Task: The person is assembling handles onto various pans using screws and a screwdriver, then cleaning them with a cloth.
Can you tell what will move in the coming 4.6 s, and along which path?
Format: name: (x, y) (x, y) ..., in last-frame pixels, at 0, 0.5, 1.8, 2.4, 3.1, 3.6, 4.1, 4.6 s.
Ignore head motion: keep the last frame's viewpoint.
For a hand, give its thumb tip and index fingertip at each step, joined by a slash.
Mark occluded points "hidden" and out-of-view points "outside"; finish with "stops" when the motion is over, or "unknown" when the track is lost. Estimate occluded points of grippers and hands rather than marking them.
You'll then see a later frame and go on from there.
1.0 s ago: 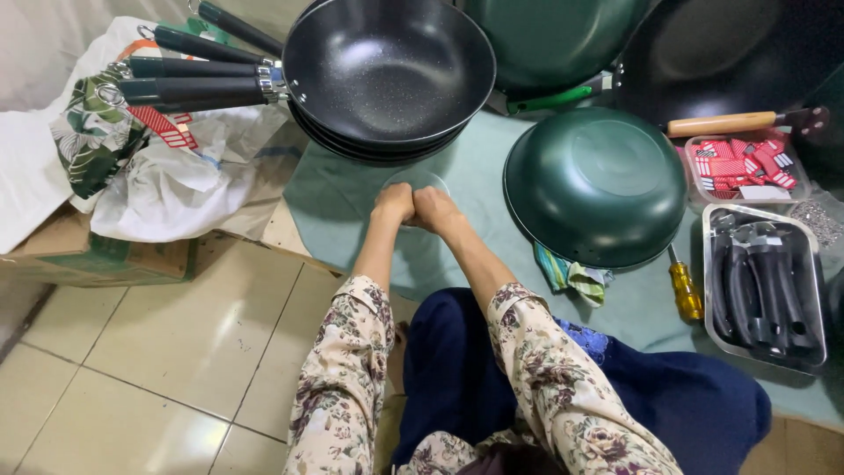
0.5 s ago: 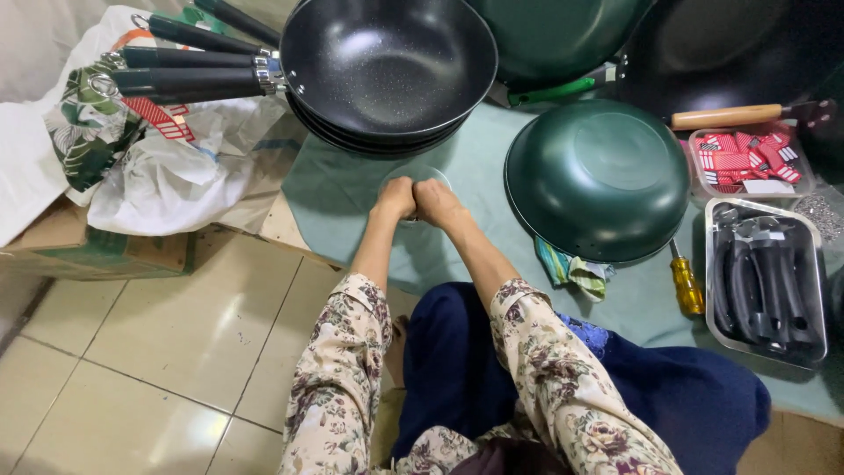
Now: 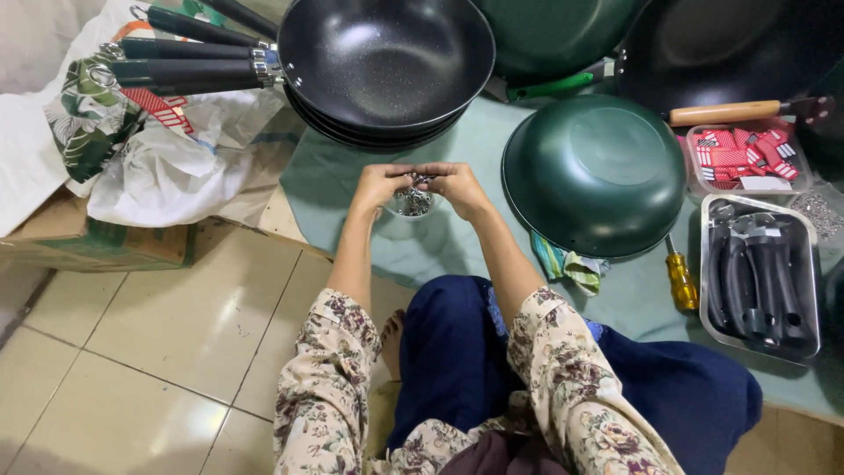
left hand: (410, 181)/(411, 166) (405, 170)/(410, 166) (421, 179)/(424, 171) (414, 175)/(413, 162) (383, 163)/(408, 155) (403, 177)/(406, 158) (403, 182)/(407, 163) (397, 186)/(407, 166)
right hand: (429, 186)/(416, 167) (438, 190)/(428, 167) (435, 176)/(432, 156) (440, 168)/(438, 157) (446, 169)/(441, 159) (443, 173)/(438, 163) stops

